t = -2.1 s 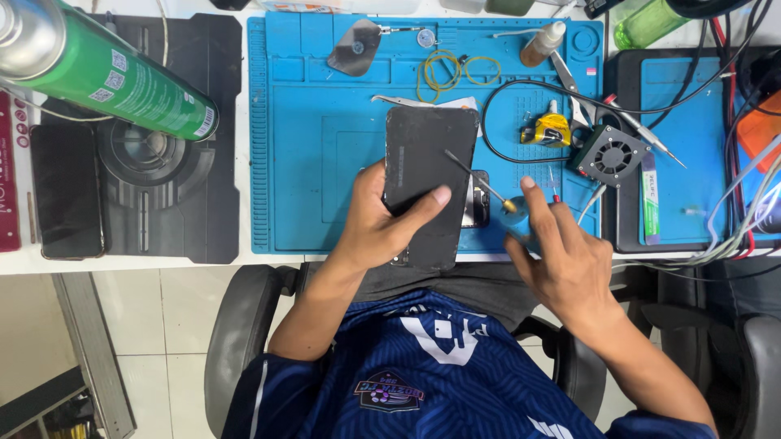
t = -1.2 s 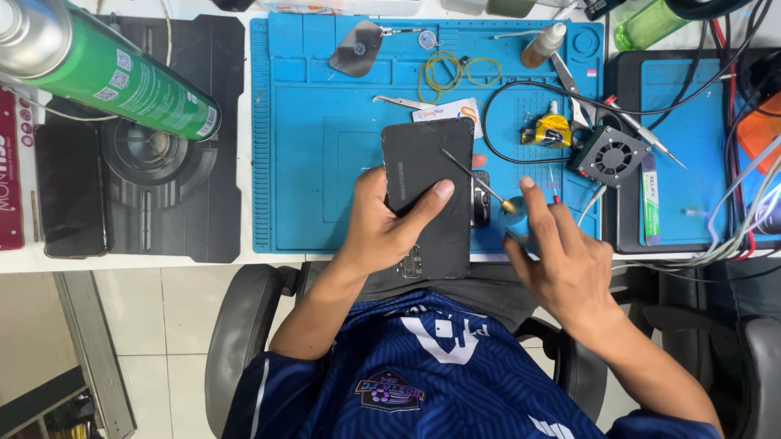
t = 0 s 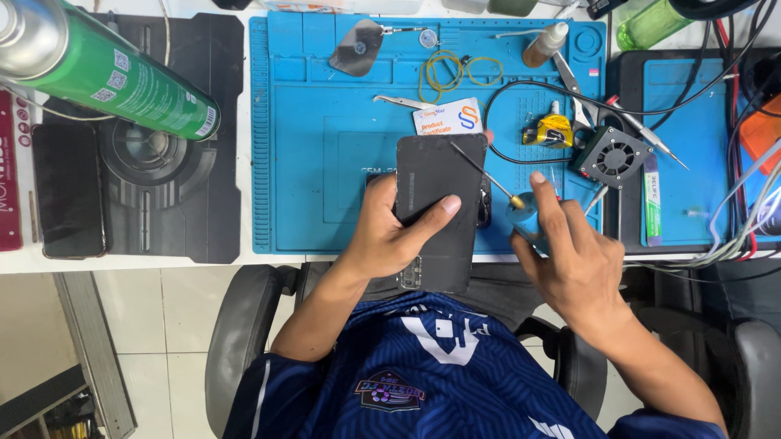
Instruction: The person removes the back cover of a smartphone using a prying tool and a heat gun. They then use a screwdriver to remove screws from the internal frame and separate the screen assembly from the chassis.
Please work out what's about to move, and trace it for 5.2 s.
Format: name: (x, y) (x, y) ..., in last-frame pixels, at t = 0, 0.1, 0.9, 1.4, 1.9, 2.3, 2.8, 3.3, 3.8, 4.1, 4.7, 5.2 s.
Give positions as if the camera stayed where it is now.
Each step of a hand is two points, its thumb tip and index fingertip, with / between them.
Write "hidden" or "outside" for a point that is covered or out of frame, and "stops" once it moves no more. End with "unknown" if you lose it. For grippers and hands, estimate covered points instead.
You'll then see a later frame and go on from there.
black phone back cover: (439, 212) (441, 213) (444, 211) (445, 217) (442, 219) (442, 219) (417, 209) (398, 192) (363, 157) (344, 137) (323, 129) (323, 129)
blue rotary tool with metal rod: (525, 212) (526, 210) (533, 213) (536, 204) (539, 202) (538, 196) (562, 242) hidden hidden hidden (579, 209) (543, 192)
open blue-edged smartphone chassis: (483, 201) (483, 201) (483, 201) (483, 201) (483, 201) (483, 201) (483, 201) (483, 201) (483, 201) (483, 201) (483, 201) (458, 193)
left hand: (457, 199)/(470, 168) (455, 201)/(469, 164) (459, 204)/(462, 133) (461, 209)/(470, 140) (457, 210)/(470, 140) (457, 212)/(470, 144) (433, 203)/(441, 137) (412, 179)/(409, 130) (380, 161)/(371, 118) (369, 136)/(367, 87) (383, 246)/(376, 158) (466, 239)/(432, 139)
right hand: (518, 233)/(539, 174) (518, 230)/(541, 170) (527, 230)/(547, 176) (529, 221)/(548, 166) (533, 219)/(547, 166) (535, 217)/(550, 163) (549, 263)/(537, 215) outside outside outside (564, 206)/(560, 184) (514, 191)/(523, 159)

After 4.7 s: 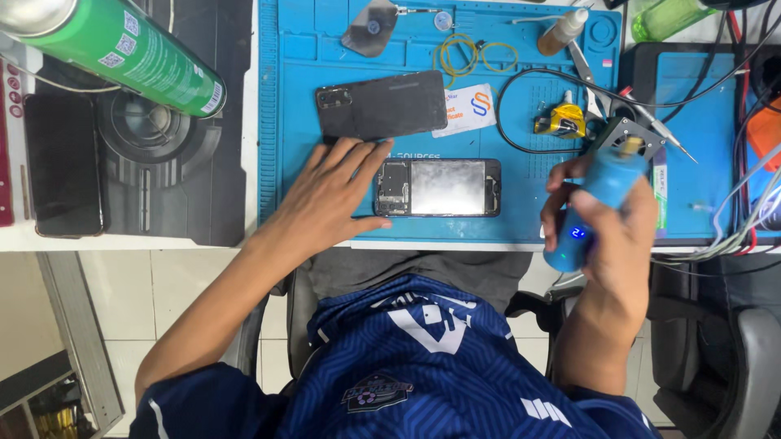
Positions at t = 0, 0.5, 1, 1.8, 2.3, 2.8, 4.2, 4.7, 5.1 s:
blue rotary tool with metal rod: (598, 195) (557, 178) (548, 218) (485, 250) (488, 244) (514, 244) (481, 249) (477, 243) (475, 239)
open blue-edged smartphone chassis: (437, 188) (479, 174) (422, 125) (398, 83) (413, 99) (367, 97) (366, 103) stops
left hand: (390, 229)/(388, 136) (481, 223)/(452, 117) (349, 113)/(446, 77) (320, 62)/(435, 32) (343, 68)/(452, 52) (279, 96)/(390, 44) (285, 98)/(390, 53) stops
right hand: (583, 192)/(578, 170) (526, 176)/(537, 143) (527, 211)/(533, 177) (464, 260)/(503, 203) (470, 253)/(506, 197) (486, 250)/(527, 197) (464, 259)/(488, 203) (463, 252)/(482, 197) (461, 251)/(479, 192)

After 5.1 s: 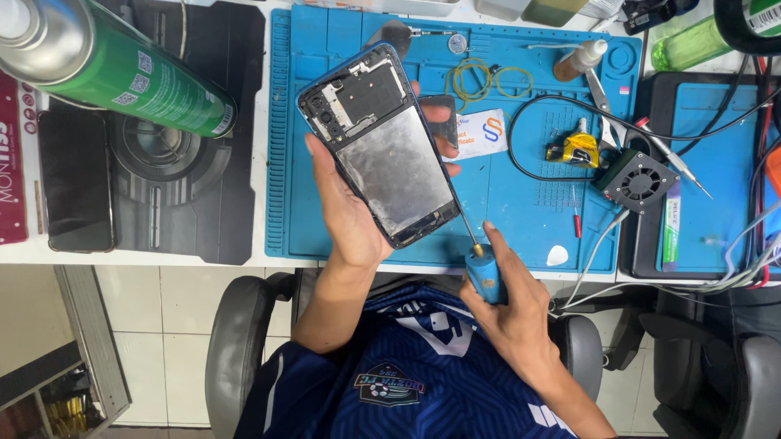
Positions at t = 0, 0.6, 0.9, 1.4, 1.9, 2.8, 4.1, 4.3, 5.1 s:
open blue-edged smartphone chassis: (378, 145) (368, 143) (361, 147) (395, 171) (374, 164) (375, 161) (364, 158) stops
left hand: (298, 137)/(406, 97) (284, 137)/(393, 95) (278, 140)/(388, 96) (315, 147)/(425, 122) (292, 158)/(393, 110) (294, 152)/(397, 112) (435, 186)/(404, 120) (437, 185)/(410, 126) (436, 186)/(412, 132)
right hand: (467, 281)/(489, 225) (464, 278)/(481, 223) (462, 289)/(472, 227) (472, 271)/(489, 217) (462, 275)/(479, 220) stops

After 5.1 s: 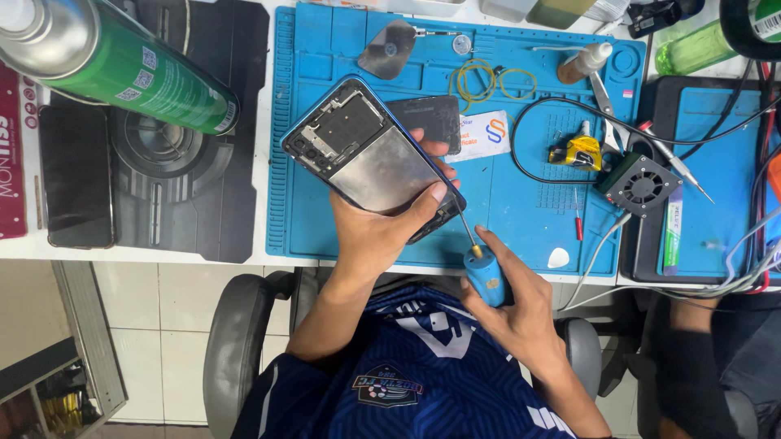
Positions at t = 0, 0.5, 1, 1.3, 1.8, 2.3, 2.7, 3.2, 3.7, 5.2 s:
blue rotary tool with metal rod: (484, 273) (484, 274) (481, 268) (478, 266) (478, 259) (488, 267) (485, 271) (480, 274) (474, 265) (479, 270)
open blue-edged smartphone chassis: (372, 159) (374, 163) (379, 167) (380, 169) (392, 179) (397, 181) (384, 172) (386, 175) (392, 185) (389, 191)
left hand: (440, 188)/(417, 133) (443, 192)/(418, 138) (440, 198)/(423, 146) (439, 199)/(425, 151) (443, 203)/(440, 169) (427, 199)/(441, 168) (434, 188)/(426, 150) (439, 191)/(425, 153) (444, 196)/(428, 158) (438, 196)/(422, 160)

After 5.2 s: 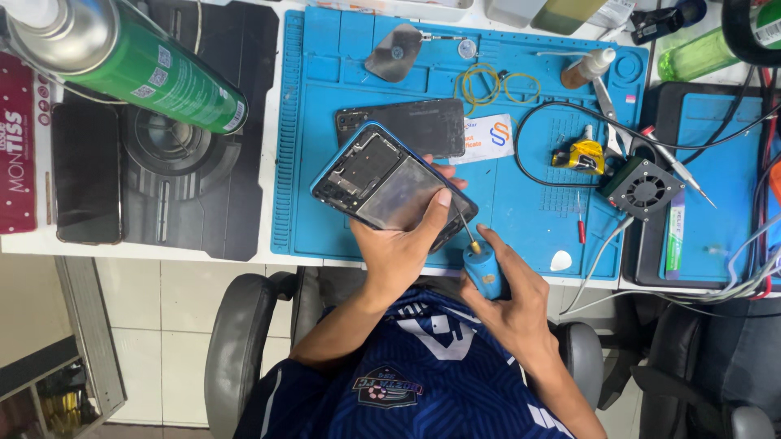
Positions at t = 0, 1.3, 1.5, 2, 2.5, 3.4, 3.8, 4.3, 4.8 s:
left hand: (443, 193)/(427, 158) (445, 204)/(444, 180) (449, 207)/(448, 184) (454, 205)/(452, 184) (451, 202)/(446, 179) (436, 187)/(439, 170) (439, 185)/(439, 170) (440, 187)/(440, 175) (446, 194)/(444, 181)
right hand: (465, 275)/(484, 228) (467, 274)/(485, 230) (466, 273)/(486, 229) (468, 267)/(490, 220) (464, 274)/(488, 227) (461, 275)/(490, 223) (459, 274)/(486, 222) (459, 272)/(490, 218) (460, 269)/(492, 212)

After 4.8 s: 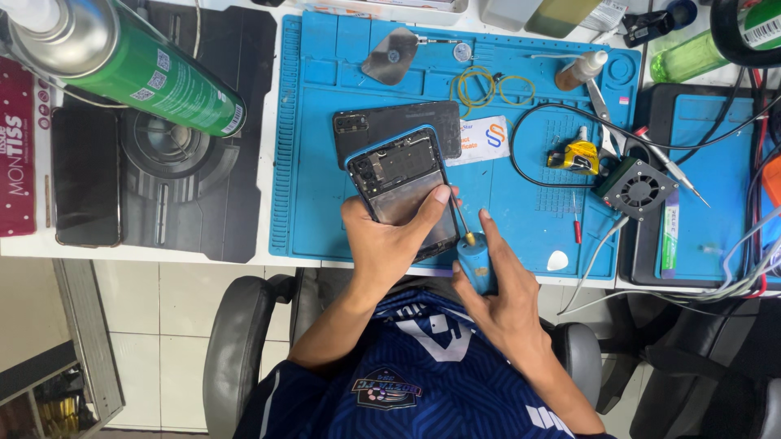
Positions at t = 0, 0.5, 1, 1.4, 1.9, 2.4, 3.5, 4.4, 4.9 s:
blue rotary tool with metal rod: (475, 260) (483, 255) (474, 266) (471, 264) (471, 264) (513, 274) (535, 301) (518, 278) (515, 278)
open blue-edged smartphone chassis: (402, 194) (416, 201) (406, 181) (406, 185) (409, 193) (474, 204) (502, 213) (481, 204) (478, 203)
left hand: (442, 191)/(441, 179) (449, 197)/(450, 185) (432, 176)/(436, 148) (438, 179)/(436, 153) (443, 186)/(441, 162) (509, 209)/(510, 186) (532, 215)/(535, 172) (514, 200)/(518, 172) (514, 197)/(516, 169)
right hand: (458, 267)/(488, 210) (463, 259)/(498, 204) (458, 271)/(486, 216) (453, 270)/(485, 215) (455, 270)/(487, 216) (492, 275)/(539, 230) (512, 302)/(560, 260) (498, 283)/(540, 237) (495, 281)/(538, 237)

